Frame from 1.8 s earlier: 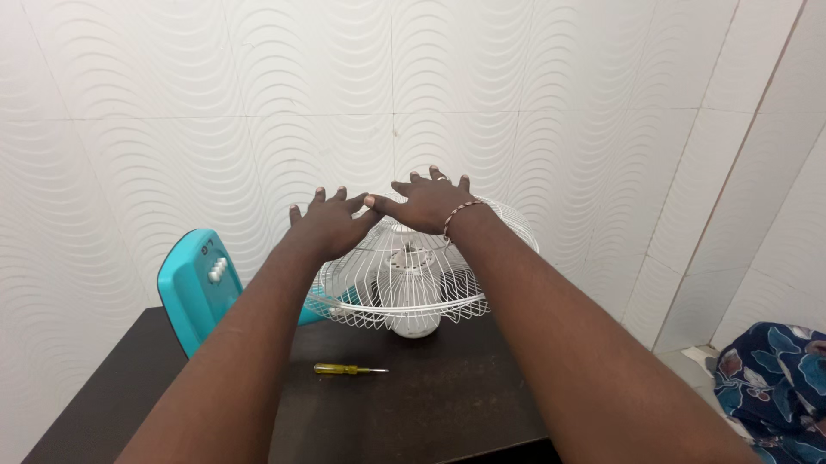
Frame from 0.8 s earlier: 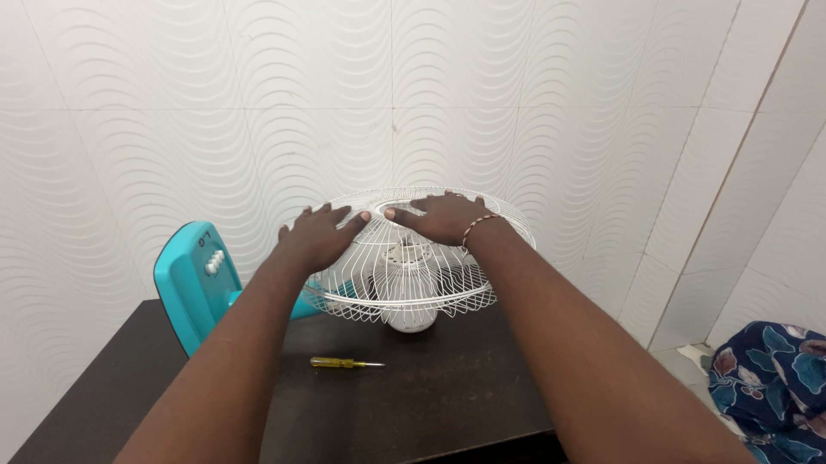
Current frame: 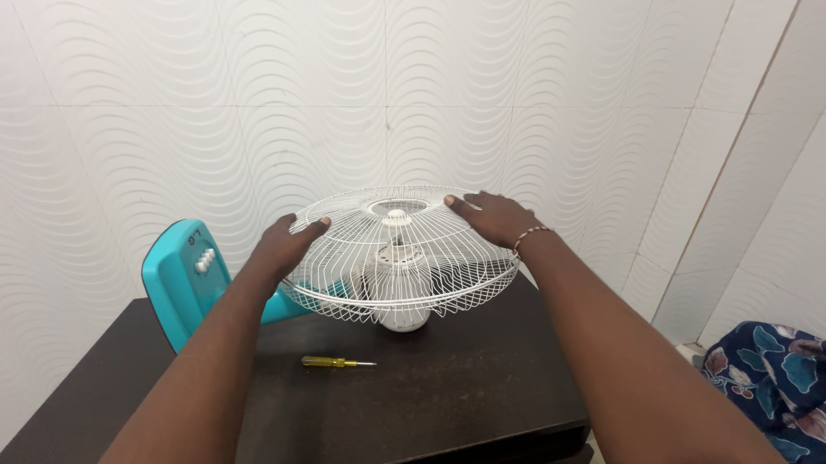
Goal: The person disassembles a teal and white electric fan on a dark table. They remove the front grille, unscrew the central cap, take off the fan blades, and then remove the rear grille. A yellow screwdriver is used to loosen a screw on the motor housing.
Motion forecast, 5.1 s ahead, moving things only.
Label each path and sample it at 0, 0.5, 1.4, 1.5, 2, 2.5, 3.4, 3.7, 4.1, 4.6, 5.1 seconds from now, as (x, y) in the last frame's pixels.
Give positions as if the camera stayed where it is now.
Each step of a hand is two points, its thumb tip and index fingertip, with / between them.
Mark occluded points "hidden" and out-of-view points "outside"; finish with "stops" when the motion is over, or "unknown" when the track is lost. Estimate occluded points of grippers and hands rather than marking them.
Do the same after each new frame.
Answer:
white wire front fan grille: (399, 232) (400, 234) (394, 233) (394, 233) (397, 232) (395, 224) (390, 235) (400, 236) (428, 237) (450, 234) (383, 203)
left hand: (326, 223)/(290, 220) (310, 228)/(281, 230) (304, 211)/(280, 230) (304, 213)/(274, 226) (313, 209)/(277, 210) (309, 207)/(255, 198) (278, 219)/(276, 222) (285, 207)/(280, 211) (325, 199)/(316, 197) (353, 204)/(330, 184) (227, 192)/(208, 184)
right hand: (450, 203)/(470, 201) (471, 201)/(497, 202) (490, 199)/(512, 207) (492, 201)/(513, 208) (492, 202)/(497, 211) (496, 202)/(511, 195) (496, 207)/(512, 191) (513, 216)/(522, 200) (551, 233)/(556, 221) (584, 240)/(563, 243) (541, 191)/(542, 178)

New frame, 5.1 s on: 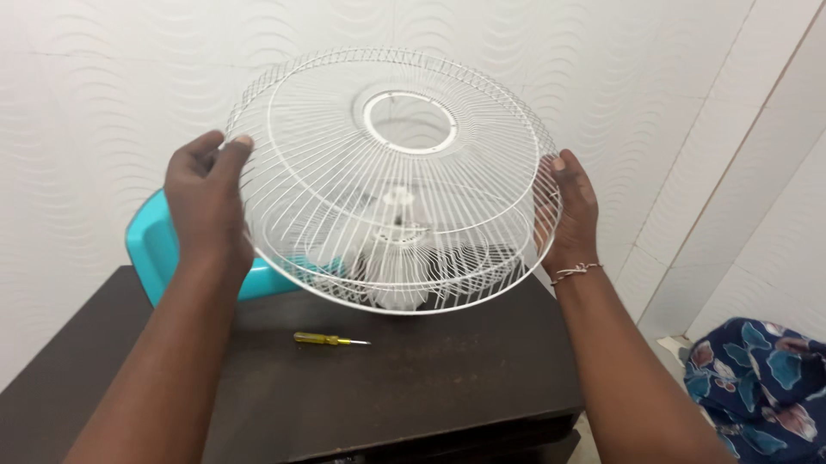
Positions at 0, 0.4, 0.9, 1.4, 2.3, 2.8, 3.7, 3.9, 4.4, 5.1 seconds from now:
white wire front fan grille: (400, 168) (330, 165) (200, 191) outside (67, 327) (91, 314) (135, 298) (131, 301) (139, 305) outside
teal and white fan body: (271, 276) (271, 276) (271, 276) (271, 276) (271, 276) (269, 244) stops
left hand: (243, 145)/(222, 136) (114, 161)/(141, 171) outside outside outside outside (43, 350)/(58, 365) (51, 351)/(73, 367) (65, 357)/(78, 366) outside
right hand: (559, 164)/(560, 152) (480, 143)/(494, 125) (325, 143)/(363, 122) (219, 203)/(259, 170) (164, 237)/(254, 180) (184, 245)/(228, 184) (203, 243)/(250, 186) (199, 243)/(254, 186) (200, 240)/(248, 179) (211, 241)/(254, 187)

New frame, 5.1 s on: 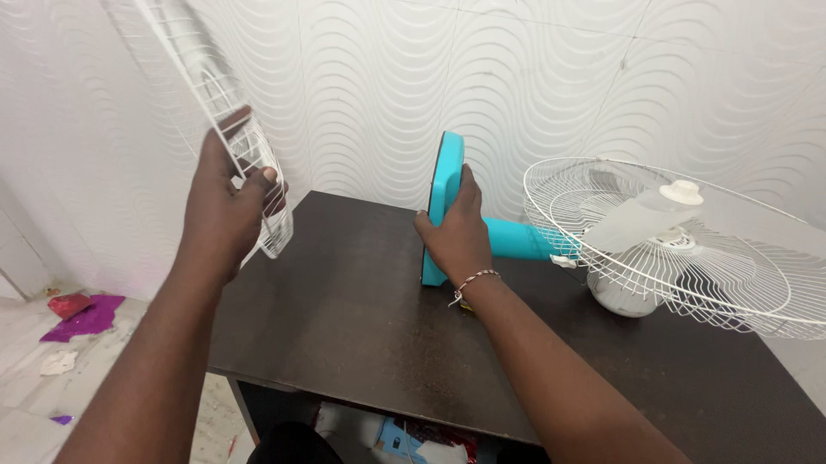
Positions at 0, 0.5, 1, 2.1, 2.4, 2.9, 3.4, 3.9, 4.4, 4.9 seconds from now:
white wire front fan grille: (217, 110) (274, 183) (293, 224) (279, 242) (289, 247) stops
teal and white fan body: (519, 240) (518, 241) (520, 242) (595, 235) stops
white round blade cap: (681, 192) (681, 192) (681, 192) (681, 192) (681, 192) (681, 192) (681, 192) (708, 195) (707, 197) (702, 197)
translucent white fan blades: (671, 210) (671, 210) (671, 210) (671, 210) (671, 210) (671, 210) (671, 210) (663, 224) (669, 233) (674, 229)
left hand: (268, 174)/(246, 114) (306, 246)/(315, 213) (323, 290)/(343, 276) (382, 249)/(384, 222) (444, 222)/(433, 211) (572, 195)/(578, 167) (633, 195)/(633, 170) (646, 205)/(645, 193) (662, 226)/(645, 205) (663, 227)/(648, 199)
right hand: (419, 214)/(470, 166) (418, 216)/(470, 168) (417, 217)/(472, 167) (442, 209)/(480, 152) (481, 199)/(520, 137) (571, 202)/(593, 143) (627, 208)/(660, 164) (661, 216)/(676, 200) (658, 199)/(668, 201) (648, 205)/(659, 203)

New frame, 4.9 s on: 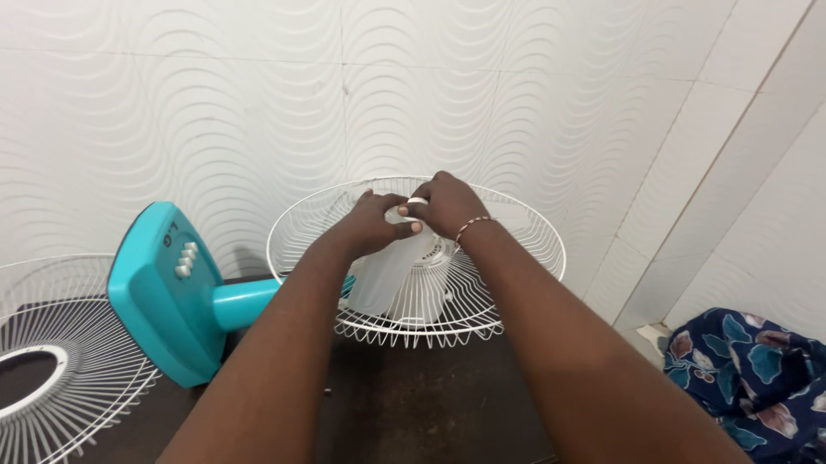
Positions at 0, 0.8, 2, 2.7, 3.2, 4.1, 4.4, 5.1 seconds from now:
translucent white fan blades: (408, 240) (408, 239) (417, 227) (418, 228) (414, 245) (425, 266) (414, 260) (412, 230)
left hand: (418, 232)/(406, 204) (421, 232)/(404, 202) (428, 245)/(413, 204) (391, 248)/(405, 201) (378, 227)/(388, 180) (452, 247)/(409, 209) (446, 257)/(412, 203) (410, 258)/(403, 204)
right hand: (401, 213)/(415, 206) (406, 207)/(422, 195) (411, 195)/(438, 208) (408, 203)/(442, 210) (423, 215)/(439, 219) (416, 201)/(431, 212) (413, 197)/(430, 206) (402, 205)/(441, 212)

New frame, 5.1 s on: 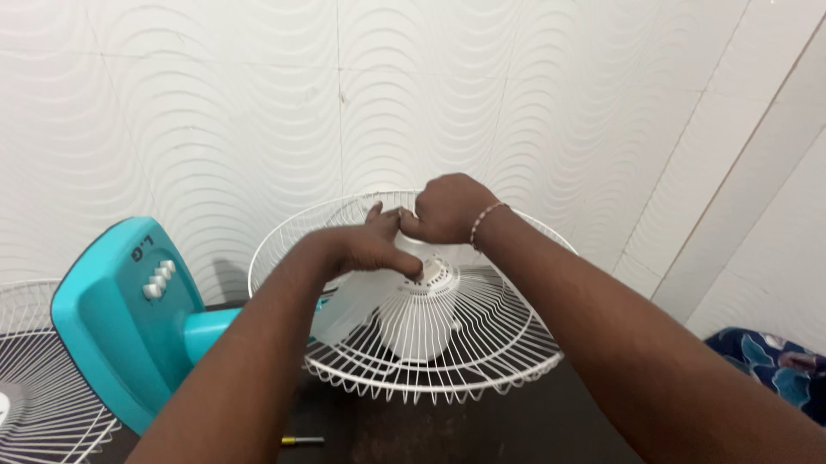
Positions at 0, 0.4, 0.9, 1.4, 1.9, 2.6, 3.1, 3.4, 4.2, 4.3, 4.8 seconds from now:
left hand: (412, 279)/(404, 217) (416, 278)/(390, 200) (413, 281)/(389, 201) (412, 275)/(390, 199) (414, 274)/(392, 201) (415, 273)/(390, 201) (422, 277)/(391, 202) (419, 275)/(391, 204) (417, 275)/(392, 198) (419, 275)/(393, 197) (418, 271)/(395, 204)
right hand: (403, 218)/(446, 226) (408, 225)/(423, 218) (406, 215)/(437, 224) (409, 227)/(441, 224) (407, 219)/(435, 223) (404, 228)/(424, 214) (406, 216)/(441, 226) (400, 213)/(442, 227) (404, 208)/(432, 217) (409, 208)/(430, 221) (418, 227)/(410, 213)

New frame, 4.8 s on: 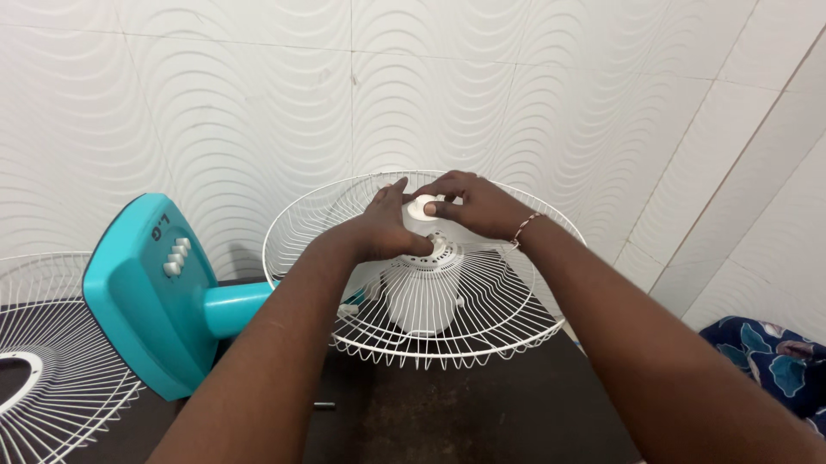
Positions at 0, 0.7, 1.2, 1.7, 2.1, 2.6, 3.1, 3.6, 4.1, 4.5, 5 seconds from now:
left hand: (425, 253)/(404, 189) (418, 253)/(403, 186) (433, 252)/(404, 191) (434, 248)/(404, 181) (435, 249)/(409, 181) (435, 249)/(417, 191) (434, 252)/(422, 186) (435, 252)/(415, 174) (433, 250)/(407, 173) (433, 248)/(406, 176) (429, 244)/(412, 162)
right hand: (426, 211)/(418, 198) (410, 222)/(425, 195) (410, 220)/(440, 201) (426, 221)/(444, 194) (428, 223)/(442, 190) (430, 223)/(446, 197) (426, 221)/(445, 196) (426, 223)/(440, 194) (430, 223)/(439, 190) (430, 222)/(438, 187) (428, 223)/(440, 194)

